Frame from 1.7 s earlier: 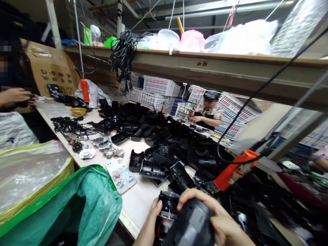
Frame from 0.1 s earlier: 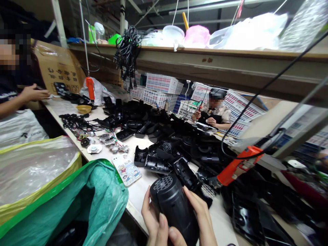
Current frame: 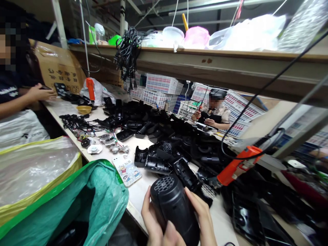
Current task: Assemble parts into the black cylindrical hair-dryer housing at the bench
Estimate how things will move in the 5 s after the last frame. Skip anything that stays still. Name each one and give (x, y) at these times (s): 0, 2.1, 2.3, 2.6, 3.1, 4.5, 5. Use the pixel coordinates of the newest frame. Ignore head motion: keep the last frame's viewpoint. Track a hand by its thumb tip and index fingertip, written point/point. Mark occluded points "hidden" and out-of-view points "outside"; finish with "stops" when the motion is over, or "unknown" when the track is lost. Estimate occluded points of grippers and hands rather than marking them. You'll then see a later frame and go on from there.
black cylindrical hair-dryer housing with cord: (174, 208) (170, 220) (170, 224) (170, 230) (171, 242) (172, 214) (172, 216)
left hand: (151, 186)/(154, 183) (139, 207)/(126, 191) unknown

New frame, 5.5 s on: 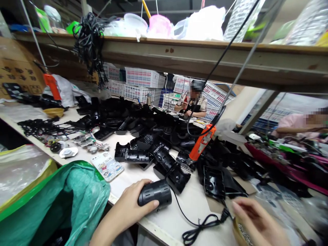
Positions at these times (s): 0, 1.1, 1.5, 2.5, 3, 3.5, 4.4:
black cylindrical hair-dryer housing with cord: (155, 195) (152, 197) (153, 197) (176, 196) (176, 196) (176, 196) (165, 192)
left hand: (154, 201)/(152, 184) (154, 207)/(154, 185) (154, 208)/(153, 185) unknown
right hand: (222, 201)/(221, 200) (159, 179)/(158, 184) (162, 180)/(160, 175) (250, 227)/(241, 228) (241, 227)/(230, 228) (200, 203)/(192, 207) (183, 194)/(178, 191)

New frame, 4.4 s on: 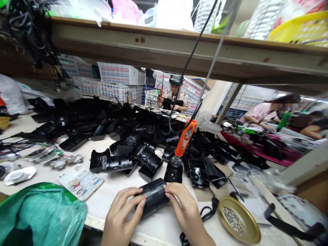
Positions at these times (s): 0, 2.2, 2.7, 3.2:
left hand: (140, 202)/(145, 198) (148, 223)/(144, 192) unknown
right hand: (171, 193)/(165, 193) (224, 209)/(228, 216) unknown

